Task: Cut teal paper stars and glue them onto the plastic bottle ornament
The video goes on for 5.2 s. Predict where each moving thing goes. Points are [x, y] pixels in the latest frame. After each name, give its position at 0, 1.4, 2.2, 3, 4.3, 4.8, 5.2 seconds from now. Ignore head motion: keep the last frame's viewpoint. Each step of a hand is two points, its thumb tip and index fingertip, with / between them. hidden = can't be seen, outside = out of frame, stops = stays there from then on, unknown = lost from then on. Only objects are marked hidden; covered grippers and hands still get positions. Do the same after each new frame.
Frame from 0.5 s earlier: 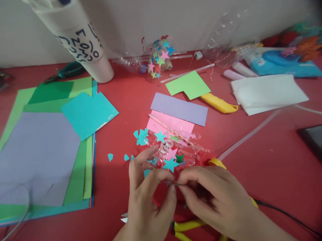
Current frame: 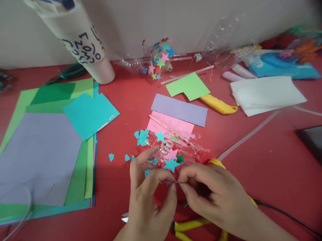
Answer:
small teal paper star: [177, 182] [175, 204] hidden [183, 220] [164, 193] [168, 189] [172, 189]
yellow hot glue gun: [215, 169] [215, 169] [215, 169] [215, 169] [214, 176] [285, 198] [269, 195]
left hand: [164, 180]/[173, 183] [125, 158]/[126, 155] [159, 184]/[163, 186] [172, 213]/[177, 222] [166, 202]/[160, 196] [170, 198]/[161, 191] [172, 196]/[165, 195]
right hand: [186, 183]/[186, 192] [214, 169]/[218, 177] [226, 192]/[237, 212] [191, 225]/[189, 223] [222, 182]/[240, 191] outside/[267, 214] [260, 231]/[238, 222]

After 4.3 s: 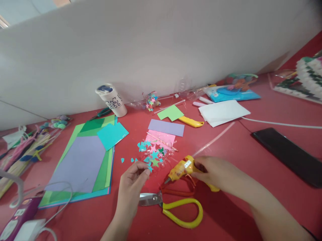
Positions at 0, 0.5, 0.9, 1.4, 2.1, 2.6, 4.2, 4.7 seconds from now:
small teal paper star: [150, 168] [152, 166] [153, 164] [151, 162] [153, 162] [153, 162] [155, 169] [172, 179]
yellow hot glue gun: [189, 167] [201, 158] [194, 158] [192, 163] [191, 162] [192, 162] hidden [187, 158]
left hand: [150, 170]/[148, 170] [151, 167]/[149, 168] [152, 165]/[150, 168] [149, 164]/[148, 165] [150, 164]/[150, 167] [150, 164]/[150, 167] [154, 170]/[152, 174] [171, 179]/[169, 186]
right hand: [192, 170]/[203, 174] [198, 170]/[198, 170] [187, 172]/[186, 177] [184, 171]/[189, 181] [184, 169]/[199, 184] [184, 169]/[199, 183] unknown

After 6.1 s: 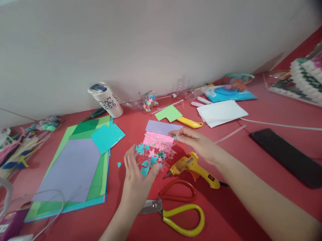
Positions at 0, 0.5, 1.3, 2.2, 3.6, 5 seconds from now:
clear plastic bottle ornament with paper stars: [153, 155] [147, 150] [149, 154] [151, 154] [152, 155] [147, 156]
small teal paper star: [175, 138] [174, 157] [170, 165] [162, 160] [163, 165] hidden
left hand: [156, 162]/[139, 146] [143, 144]/[137, 137] [157, 156]/[157, 157] [155, 162]/[161, 160] [157, 164]/[163, 164] [133, 146]/[139, 145]
right hand: [175, 137]/[179, 141] [173, 153]/[180, 159] [171, 162]/[177, 167] [167, 159]/[164, 164] [168, 163]/[165, 166] [171, 161]/[164, 157]

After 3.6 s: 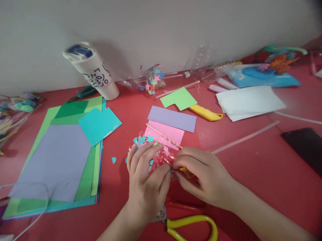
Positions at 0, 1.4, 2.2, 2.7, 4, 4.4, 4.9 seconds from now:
clear plastic bottle ornament with paper stars: [156, 155] [150, 156] [154, 135] [154, 120] [137, 126] [134, 127] [144, 136]
left hand: [163, 168]/[171, 169] [130, 143]/[139, 139] unknown
right hand: [179, 170]/[176, 175] [180, 164]/[171, 157] [201, 153]/[205, 149] unknown

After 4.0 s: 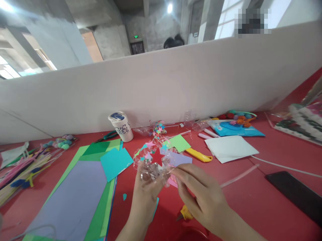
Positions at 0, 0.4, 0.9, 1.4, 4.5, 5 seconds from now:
clear plastic bottle ornament with paper stars: [152, 163] [151, 163] [156, 168] [166, 175] [169, 168] [165, 163]
left hand: [164, 173]/[151, 160] [164, 175]/[153, 167] [155, 173]/[151, 168] [158, 176]/[155, 176] [171, 178]/[160, 165] unknown
right hand: [183, 180]/[168, 172] [183, 186]/[167, 174] [187, 181]/[176, 181] [203, 173]/[192, 181] [179, 181]/[175, 187] [178, 179]/[172, 182]

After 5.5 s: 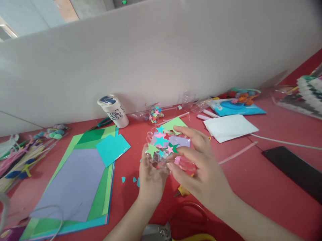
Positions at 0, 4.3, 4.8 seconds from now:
right hand: [175, 160]/[173, 166] [185, 149]/[178, 142] [190, 156]/[176, 131]

